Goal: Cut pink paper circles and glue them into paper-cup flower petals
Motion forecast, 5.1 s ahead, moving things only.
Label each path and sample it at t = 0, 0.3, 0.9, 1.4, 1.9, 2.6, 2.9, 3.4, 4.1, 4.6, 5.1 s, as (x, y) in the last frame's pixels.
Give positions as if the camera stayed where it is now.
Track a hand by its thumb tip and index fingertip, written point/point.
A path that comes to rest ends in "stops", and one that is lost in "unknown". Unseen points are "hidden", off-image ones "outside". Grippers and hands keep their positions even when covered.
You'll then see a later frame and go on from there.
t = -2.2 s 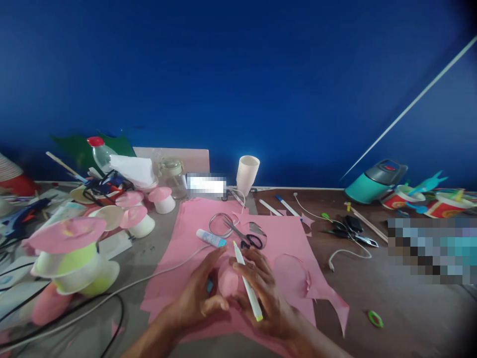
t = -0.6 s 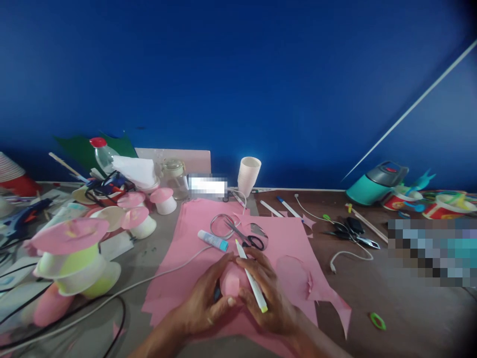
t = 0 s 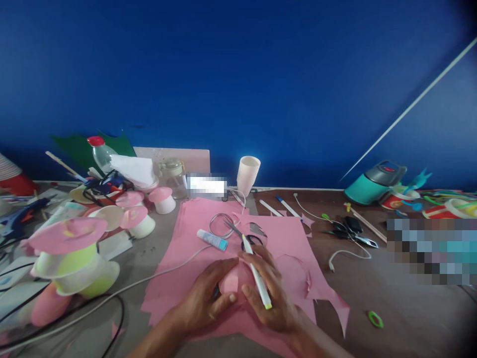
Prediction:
white marker with yellow ends: (257, 272) (268, 280) (283, 274) (282, 280) (281, 283) (283, 279) (281, 280) (280, 282) (279, 283) (278, 283) (284, 274)
right hand: (248, 285)/(245, 257) (259, 282)/(253, 264) (278, 271)/(263, 272) (274, 277)/(261, 284) (272, 279)/(259, 284) (274, 276)/(263, 283) (272, 276)/(261, 283) (271, 279)/(260, 284) (268, 279)/(259, 288) (266, 279)/(258, 293) (273, 268)/(267, 283)

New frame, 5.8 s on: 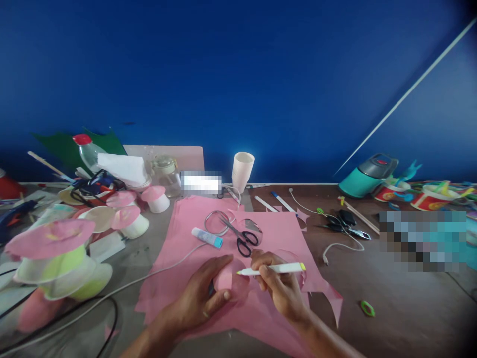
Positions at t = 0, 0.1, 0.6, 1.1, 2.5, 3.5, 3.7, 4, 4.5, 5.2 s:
right hand: (263, 264)/(255, 274) (263, 264)/(255, 274) (263, 263)/(257, 278) (262, 264)/(259, 281) (265, 267)/(261, 284) (259, 270)/(258, 289) (262, 266)/(262, 286) (261, 273)/(259, 291) stops

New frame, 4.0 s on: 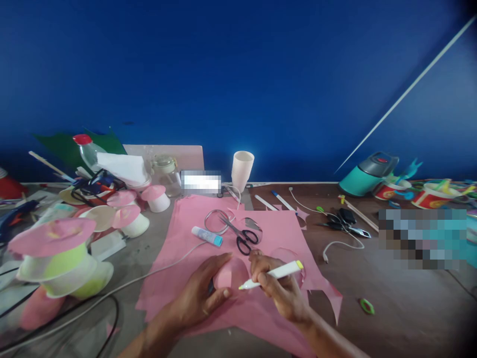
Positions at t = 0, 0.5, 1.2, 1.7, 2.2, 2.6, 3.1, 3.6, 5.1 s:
white marker with yellow ends: (271, 275) (271, 275) (271, 273) (275, 266) (272, 274) (269, 276) (270, 276) (275, 264) (272, 263)
right hand: (260, 271)/(259, 289) (258, 270)/(256, 288) (258, 268)/(259, 287) (263, 260)/(264, 280) (260, 269)/(258, 287) (257, 273)/(255, 291) (258, 271)/(257, 291) (264, 258)/(265, 277) (262, 255)/(261, 273)

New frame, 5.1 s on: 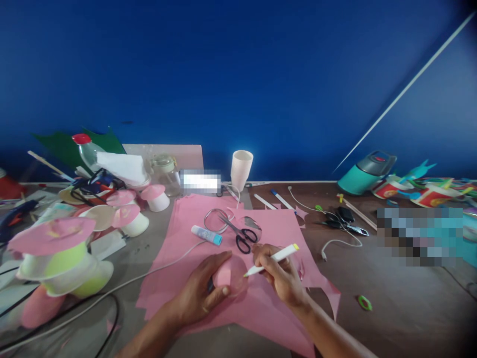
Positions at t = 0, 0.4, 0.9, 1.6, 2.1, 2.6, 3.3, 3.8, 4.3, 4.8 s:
white marker with yellow ends: (271, 261) (271, 264) (264, 254) (252, 263) (253, 264) (255, 263) (259, 259) stops
left hand: (230, 288)/(229, 256) (231, 288)/(229, 256) (230, 289)/(229, 255) (227, 288)/(219, 241) (223, 279)/(217, 243) (222, 274)/(217, 245) (227, 301)/(222, 246) (231, 295)/(216, 244) (225, 289)/(216, 243) (220, 281)/(215, 241)
right hand: (261, 253)/(260, 270) (261, 258)/(260, 276) (257, 252)/(247, 243) (242, 269)/(236, 253) (243, 272)/(236, 256) (244, 271)/(240, 254) (249, 267)/(247, 246) (246, 264)/(242, 246) (242, 265)/(243, 250) (243, 266)/(244, 253)

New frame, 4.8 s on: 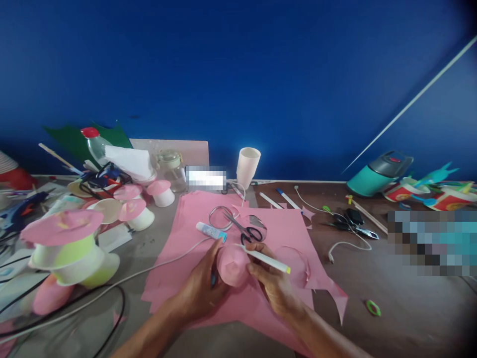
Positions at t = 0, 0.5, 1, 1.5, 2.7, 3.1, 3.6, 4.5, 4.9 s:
white marker with yellow ends: (266, 259) (266, 263) (266, 273) (257, 271) (255, 270) (255, 271) (254, 272) (255, 276) (258, 275)
left hand: (225, 277)/(220, 238) (235, 293)/(223, 239) (232, 281)/(227, 246) (231, 281)/(226, 246) (230, 279)/(221, 242) (236, 295)/(225, 247) (231, 280)/(225, 246) (232, 290)/(225, 247) (230, 286)/(223, 241)
right hand: (249, 264)/(249, 251) (247, 266)/(248, 255) (253, 281)/(255, 253) (246, 278)/(247, 252) (246, 277)/(243, 255) (244, 278)/(242, 255) (245, 279)/(243, 256) (241, 283)/(242, 257) (244, 286)/(245, 258)

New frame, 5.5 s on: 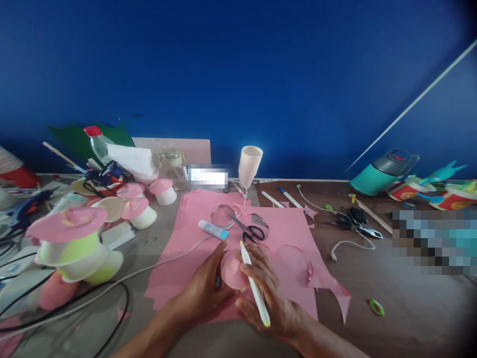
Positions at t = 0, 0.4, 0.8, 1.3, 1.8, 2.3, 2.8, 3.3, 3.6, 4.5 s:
white marker with yellow ends: (255, 284) (254, 286) (257, 285) (255, 284) (253, 284) (252, 283) (253, 285) (257, 286) (260, 282) (260, 275)
left hand: (233, 285)/(224, 242) (232, 284)/(227, 244) (238, 297)/(234, 248) (231, 285)/(229, 244) (231, 285)/(230, 243) (230, 283)/(235, 252) (236, 293)/(239, 253) (238, 296)/(241, 255) (240, 286)/(240, 256) (241, 285)/(237, 255)
right hand: (243, 297)/(241, 267) (241, 299)/(238, 271) (245, 299)/(243, 271) (246, 289)/(241, 269) (244, 290)/(238, 269) (245, 287)/(237, 269) (244, 291)/(238, 270) (243, 306)/(242, 272) (246, 295)/(247, 265) (247, 278)/(245, 258)

